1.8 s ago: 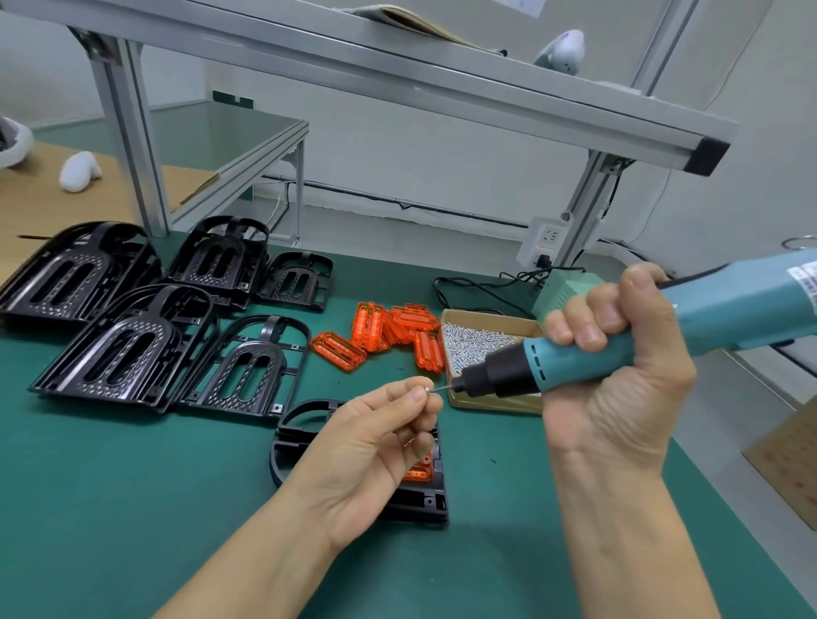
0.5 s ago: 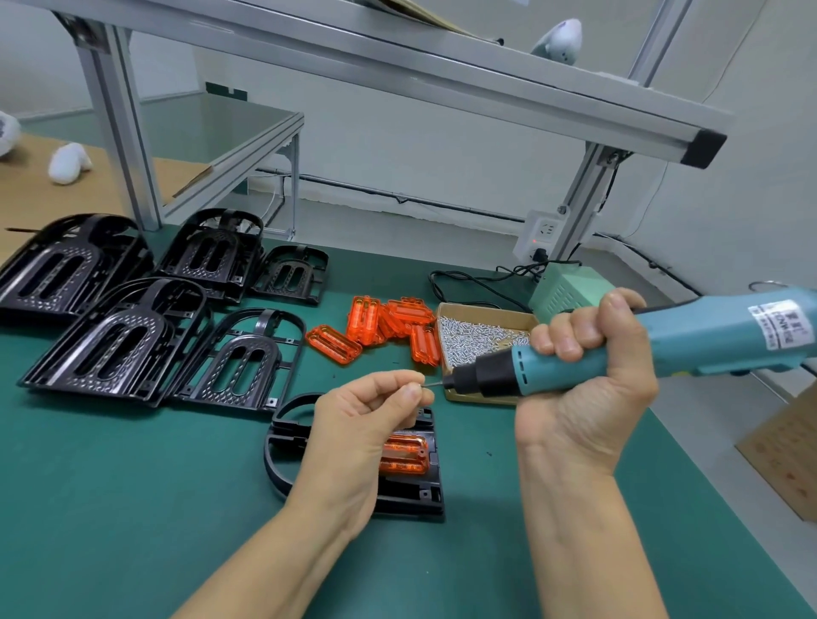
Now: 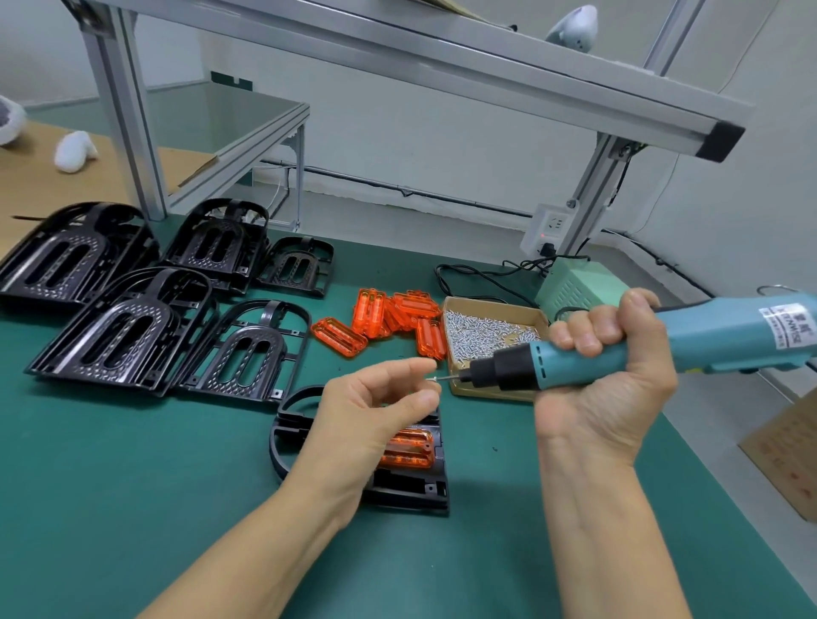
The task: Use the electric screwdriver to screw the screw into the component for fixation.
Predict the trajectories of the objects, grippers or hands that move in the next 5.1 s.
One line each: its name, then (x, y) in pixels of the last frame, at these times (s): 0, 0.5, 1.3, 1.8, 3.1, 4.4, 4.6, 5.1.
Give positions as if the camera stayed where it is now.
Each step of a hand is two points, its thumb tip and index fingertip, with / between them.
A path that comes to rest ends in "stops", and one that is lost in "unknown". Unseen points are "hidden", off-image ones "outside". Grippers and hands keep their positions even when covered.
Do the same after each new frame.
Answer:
teal electric screwdriver: (664, 343) (588, 318) (489, 297) (529, 314) (704, 310) (719, 348) (690, 359) (696, 333)
small silver screw: (430, 379) (438, 435) (429, 440) (429, 444) hidden (428, 444) stops
small silver screw: hidden hidden hidden hidden hidden hidden (475, 346) (415, 377)
left hand: (444, 403)/(441, 362) (438, 508)/(441, 452) (430, 500)/(442, 450) (429, 501)/(439, 452) (466, 434)/(457, 419) (509, 334)/(514, 336) (466, 349)/(482, 335) (413, 386)/(420, 373)
right hand: (612, 294)/(632, 308) (517, 308)/(534, 311) (420, 311)/(428, 309) (453, 321)/(472, 316) (632, 268)/(659, 277) (643, 306)/(665, 316) (626, 315)/(650, 324) (628, 281)/(653, 297)

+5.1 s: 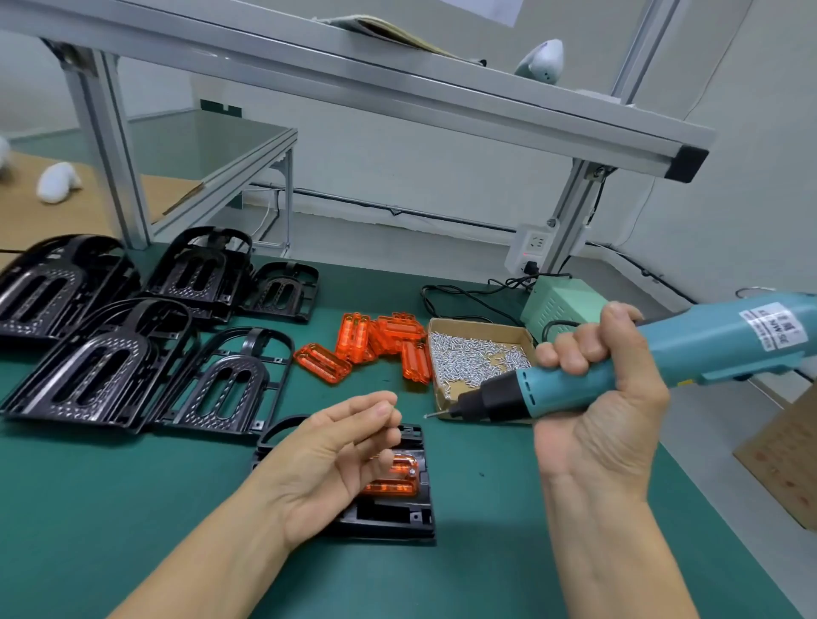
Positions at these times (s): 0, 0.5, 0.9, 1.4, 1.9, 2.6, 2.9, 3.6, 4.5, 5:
teal electric screwdriver: (664, 357) (618, 358) (611, 359) (601, 371) (509, 363) (361, 361) (279, 348) (235, 367) (664, 345) (629, 480)
small silver screw: (393, 406) (406, 420) (408, 423) (406, 421) (380, 447) (355, 464) (353, 467) (348, 474) stops
left hand: (392, 415)/(399, 401) (399, 440)/(410, 423) (396, 442)/(409, 427) (395, 440)/(404, 417) (370, 514)/(366, 402) (371, 523)/(357, 401) (368, 529)/(350, 393) (368, 530)/(349, 399) stops
right hand: (597, 306)/(621, 323) (578, 297)/(599, 315) (568, 305)/(586, 312) (557, 321)/(576, 322) (481, 323)/(498, 324) (386, 333)/(397, 332) (340, 332)/(350, 325) (329, 357)/(346, 348) (632, 318)/(649, 323) (592, 449)/(625, 460)

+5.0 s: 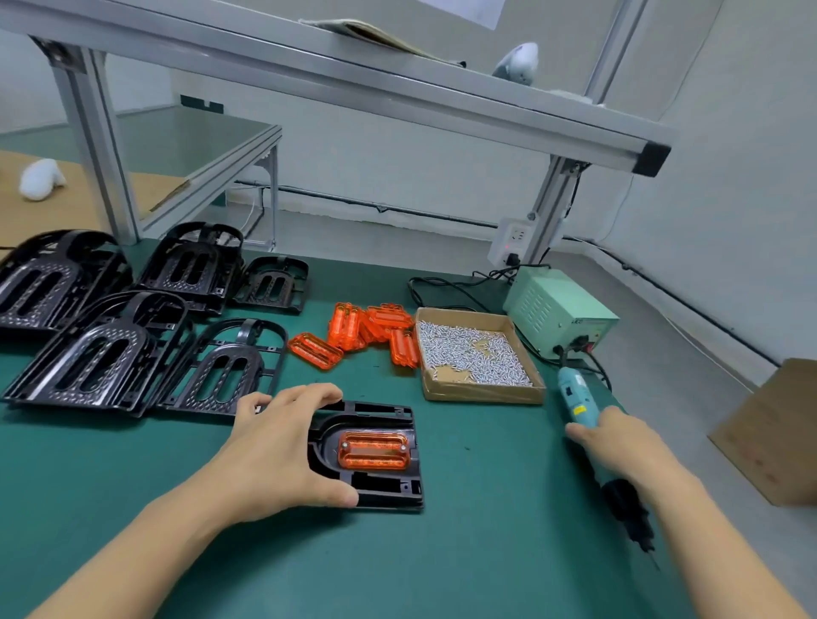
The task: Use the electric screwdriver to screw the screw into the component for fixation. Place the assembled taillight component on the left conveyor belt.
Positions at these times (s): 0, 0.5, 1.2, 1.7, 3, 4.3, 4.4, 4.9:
teal electric screwdriver: (600, 447) (579, 445) (569, 430) stops
black bracket with fitted orange reflector: (340, 453) (340, 453) (340, 453) (347, 461) (13, 335) outside outside outside
small silver screw: (405, 449) (405, 449) (405, 449) (399, 470) hidden hidden hidden hidden
left hand: (359, 498)/(346, 385) (359, 501)/(345, 385) (350, 518)/(356, 372) (327, 518)/(362, 363) outside unknown
right hand: (569, 425)/(599, 433) (547, 408)/(585, 426) (429, 401)/(446, 369) (356, 428)/(346, 392) (42, 340)/(59, 275) outside outside outside

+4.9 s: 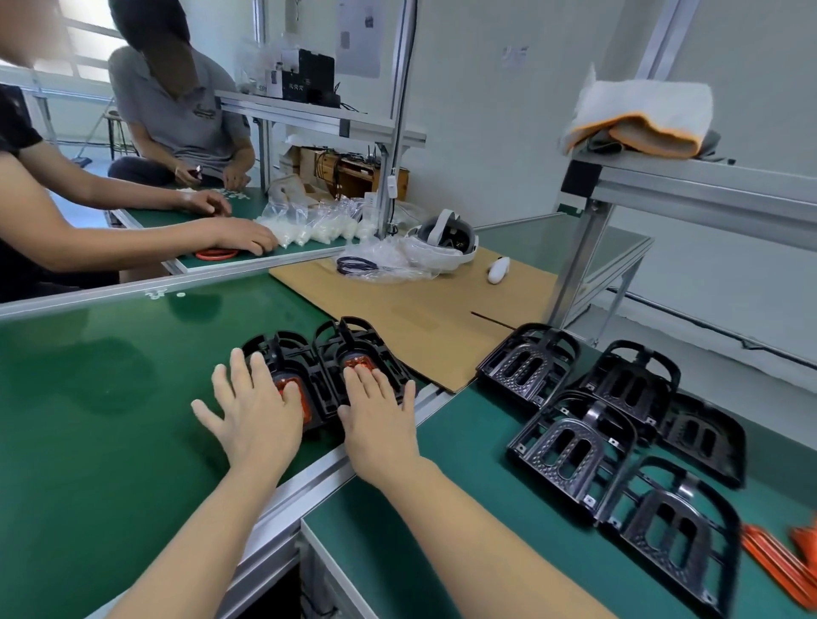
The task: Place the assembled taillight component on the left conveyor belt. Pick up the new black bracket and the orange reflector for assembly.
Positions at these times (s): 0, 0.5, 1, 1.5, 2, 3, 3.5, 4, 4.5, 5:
black plastic bracket: (673, 532) (673, 532) (673, 532) (673, 532) (710, 536) outside outside outside outside outside
orange reflector: (781, 565) (781, 565) (781, 565) (781, 565) (781, 565) (781, 565) (781, 567) outside outside outside
left hand: (285, 381)/(255, 354) (470, 406)/(450, 358) (663, 508)/(658, 448) (692, 577)/(719, 539) (697, 583)/(706, 578) (683, 546)/(673, 502) (692, 552)/(671, 497) (742, 583)/(706, 524) (805, 590)/outside outside/(794, 603)
right hand: (346, 398)/(350, 358) (507, 427)/(518, 382) (697, 516)/(711, 463) (721, 574)/(707, 518) (768, 577)/(756, 571) outside (794, 573)/(790, 572) outside outside outside

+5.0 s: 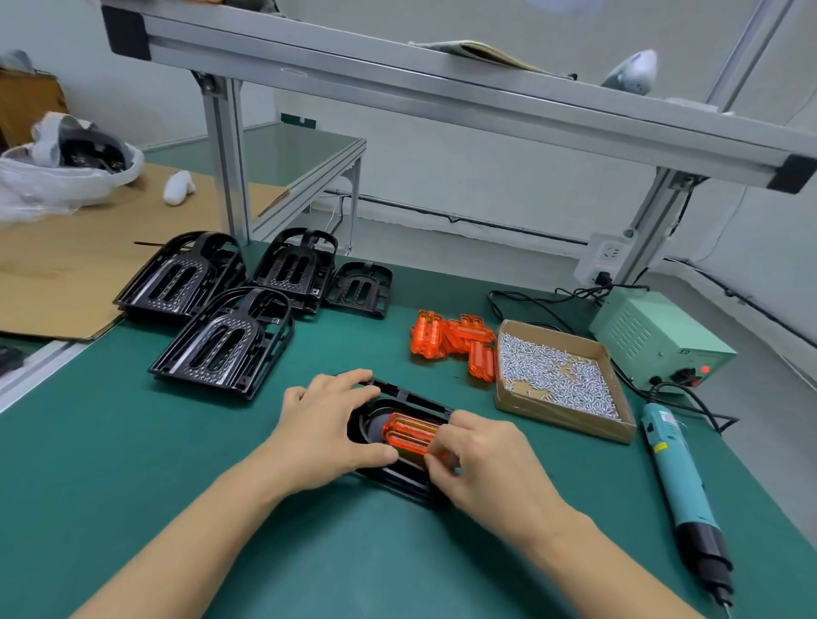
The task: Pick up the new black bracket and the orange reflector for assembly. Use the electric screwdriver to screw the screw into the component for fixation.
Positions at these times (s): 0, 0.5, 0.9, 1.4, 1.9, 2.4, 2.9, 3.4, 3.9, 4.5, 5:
teal electric screwdriver: (684, 488) (684, 488) (684, 488) (684, 488) (688, 490) (694, 491) (745, 449) (738, 401) (739, 393) (743, 383) (748, 378)
orange reflector: (417, 435) (412, 444) (416, 435) (439, 431) stops
left hand: (403, 451)/(386, 377) (395, 434)/(406, 397) (394, 423)/(395, 397) (400, 420)/(397, 394) (492, 373)/(498, 371) (538, 381)/(527, 381) (520, 361)/(534, 373) (525, 381)/(527, 387) (534, 378)/(534, 386) (545, 394)/(549, 396) (541, 385)/(533, 390)
right hand: (432, 462)/(442, 468) (412, 451)/(426, 453) (415, 444)/(417, 407) (500, 420)/(499, 386) (650, 459)/(693, 465) (654, 473)/(687, 471) (680, 433)/(690, 444) (676, 385)/(668, 360) (674, 379)/(664, 355) (679, 365)/(682, 347) (688, 356)/(697, 341)

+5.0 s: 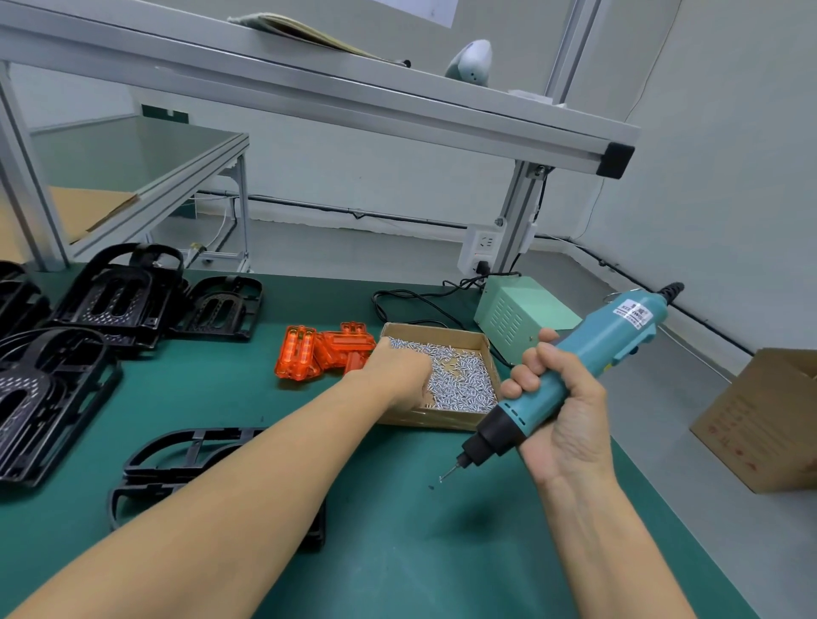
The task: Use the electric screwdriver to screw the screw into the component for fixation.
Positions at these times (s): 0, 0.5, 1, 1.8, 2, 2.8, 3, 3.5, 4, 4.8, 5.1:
teal electric screwdriver: (568, 375) (574, 364) (519, 350) (527, 350) (499, 348) (461, 334) (460, 335) (467, 344) (458, 348) (416, 345) (375, 345)
orange reflector: (261, 494) (261, 494) (261, 494) (261, 494) (261, 494) (261, 494) (261, 494) (261, 494) (261, 494) (241, 492) (258, 489)
small silver screw: hidden (391, 403) (362, 442) (334, 441) (317, 441) (299, 431) (301, 430) (306, 427) (310, 424) (295, 451) (294, 471)
left hand: (424, 388)/(415, 395) (385, 410)/(395, 401) (353, 447)/(370, 446) (330, 448)/(341, 433) (317, 456)/(331, 436) (299, 442)/(309, 427) (303, 440)/(313, 426) (305, 442)/(316, 427) (311, 436)/(313, 428) (273, 476)/(273, 428) (294, 547)/(314, 480)
right hand: (531, 350)/(541, 331) (557, 316)/(562, 329) (504, 303)/(515, 314) (514, 302)/(522, 319) (488, 300)/(494, 307) (456, 288)/(470, 290) (453, 289)/(467, 291) (453, 296)/(468, 300) (440, 308)/(455, 307) (398, 314)/(413, 308) (355, 334)/(363, 321)

